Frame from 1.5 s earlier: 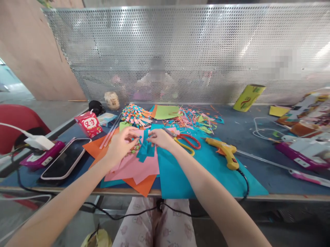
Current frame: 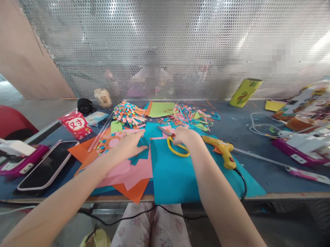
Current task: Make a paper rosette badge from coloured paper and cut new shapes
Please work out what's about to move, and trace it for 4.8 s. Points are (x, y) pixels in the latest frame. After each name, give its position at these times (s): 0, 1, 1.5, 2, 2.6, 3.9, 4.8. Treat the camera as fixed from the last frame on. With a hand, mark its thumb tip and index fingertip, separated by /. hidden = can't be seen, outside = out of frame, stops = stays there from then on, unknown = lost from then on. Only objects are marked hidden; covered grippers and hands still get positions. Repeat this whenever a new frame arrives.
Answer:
wide teal paper strip: (143, 144) (142, 146) (128, 127) (138, 129) (133, 132) (134, 137) (135, 138)
left hand: (146, 146)/(146, 132) (145, 148)/(150, 141) (126, 124)/(123, 119) (129, 134)/(133, 132) (128, 137)/(128, 134) (127, 140)/(127, 136) (128, 141)/(127, 139)
right hand: (175, 144)/(175, 135) (165, 144)/(180, 149) (165, 132)/(171, 146) (162, 129)/(169, 140) (161, 130)/(170, 147) (161, 133)/(169, 148) (159, 134)/(174, 146)

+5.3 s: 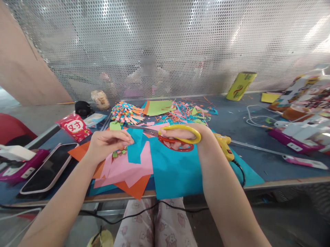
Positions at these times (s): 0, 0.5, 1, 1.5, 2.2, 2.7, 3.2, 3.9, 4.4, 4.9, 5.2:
multicoloured paper rosette: (117, 151) (117, 151) (114, 146) (116, 135) (118, 116) (118, 119) (119, 121) (119, 123) (116, 129) (98, 139) (98, 139)
wide teal paper strip: (135, 142) (134, 137) (140, 136) (140, 137) (136, 136) (136, 140) (136, 141) (135, 142) (142, 133) (140, 132) (138, 130)
left hand: (129, 144)/(129, 141) (130, 135)/(128, 130) (122, 137)/(115, 134) unknown
right hand: (154, 132)/(169, 144) (156, 136)/(165, 137) (138, 133)/(143, 132) (140, 134)/(142, 133) (140, 136)/(135, 137) (139, 135)/(137, 136) (137, 131)/(137, 132) (136, 132)/(137, 132) (142, 131)/(145, 129) (141, 128)/(144, 126) (138, 133)/(142, 127)

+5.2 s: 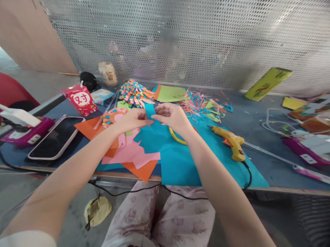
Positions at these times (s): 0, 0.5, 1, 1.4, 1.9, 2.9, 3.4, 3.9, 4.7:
scissors with red and yellow handles: (178, 135) (177, 127) (177, 125) (188, 116) (184, 120) (176, 127) stops
wide teal paper strip: (151, 114) (150, 116) (153, 121) (140, 99) (134, 94) (139, 98) (139, 99) stops
left hand: (155, 124)/(148, 123) (151, 119)/(146, 123) (153, 125)/(149, 126) (147, 107)/(139, 110) (139, 99)/(131, 108) (144, 103)/(138, 111) (144, 104)/(139, 111) (144, 104)/(137, 112) (147, 104)/(139, 113)
right hand: (151, 118)/(155, 112) (177, 129)/(180, 125) (186, 132)/(185, 126) (176, 115)/(186, 114) unknown

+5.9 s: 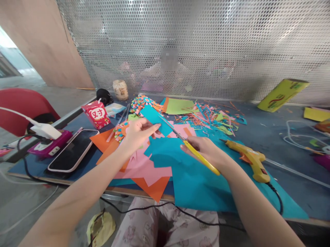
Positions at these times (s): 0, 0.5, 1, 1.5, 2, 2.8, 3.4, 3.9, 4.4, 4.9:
scissors with red and yellow handles: (188, 144) (188, 144) (186, 144) (186, 145) (186, 145) (183, 144) (188, 141) (185, 143) (185, 144) (198, 132)
wide teal paper strip: (156, 120) (161, 122) (163, 123) (166, 127) (170, 129) (170, 133) (160, 127) (135, 111) (137, 114) (159, 147)
left hand: (161, 124)/(154, 132) (165, 128)/(155, 132) (166, 130)/(158, 134) (168, 133)/(159, 136) (170, 135)/(163, 139) (171, 139)/(163, 143) (165, 131)/(160, 135) (152, 118)/(148, 120) (155, 119)/(150, 122) (158, 139)/(155, 136)
right hand: (178, 145)/(192, 151) (177, 146)/(190, 152) (176, 147)/(189, 152) (176, 147)/(188, 152) (175, 145)/(186, 151) (174, 146)/(184, 151) (177, 140)/(188, 147) (176, 145)/(187, 151) (176, 145)/(187, 151) (187, 130)/(199, 140)

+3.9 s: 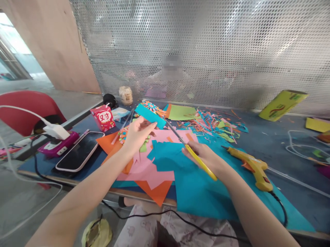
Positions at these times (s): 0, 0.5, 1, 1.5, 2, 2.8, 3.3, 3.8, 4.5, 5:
scissors with red and yellow handles: (188, 148) (188, 149) (200, 138) (211, 135) (211, 135) (206, 148) (206, 150) stops
multicoloured paper rosette: (126, 136) (126, 136) (126, 136) (126, 136) (126, 136) (126, 136) hidden hidden (150, 110) (156, 113)
wide teal paper strip: (151, 116) (152, 119) (165, 150) (185, 159) (185, 159) (172, 154) (154, 145) (155, 149) (167, 147) (168, 144)
thin teal paper offcuts: hidden hidden (180, 149) (181, 147) (193, 118) hidden hidden hidden hidden hidden
left hand: (157, 123)/(153, 124) (159, 124)/(155, 127) (161, 144)/(159, 140) (180, 147)/(176, 150) (194, 124)/(191, 119) (164, 150)/(165, 138) unknown
right hand: (179, 149)/(190, 156) (179, 149)/(190, 156) (190, 136)/(201, 146) (204, 132)/(206, 140) (203, 133)/(207, 140) (176, 142)/(181, 148) (156, 142)/(159, 143) (154, 144)/(158, 144) (163, 143)/(165, 143) (162, 142)/(164, 142)

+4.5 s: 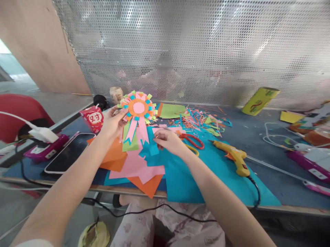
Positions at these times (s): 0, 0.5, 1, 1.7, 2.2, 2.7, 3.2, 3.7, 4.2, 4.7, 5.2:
multicoloured paper rosette: (138, 108) (144, 111) (145, 112) (145, 112) (145, 113) (146, 114) (146, 113) (146, 114) (146, 114) (146, 114) (138, 131)
left hand: (128, 109)/(121, 107) (133, 111)/(124, 107) (134, 113)/(123, 108) (134, 113)/(123, 110) (134, 113)/(122, 110) (135, 117)/(124, 110) (135, 115)/(123, 111) (136, 116)/(125, 112) (136, 116)/(125, 112) (136, 115)/(124, 112) (132, 123)/(123, 115)

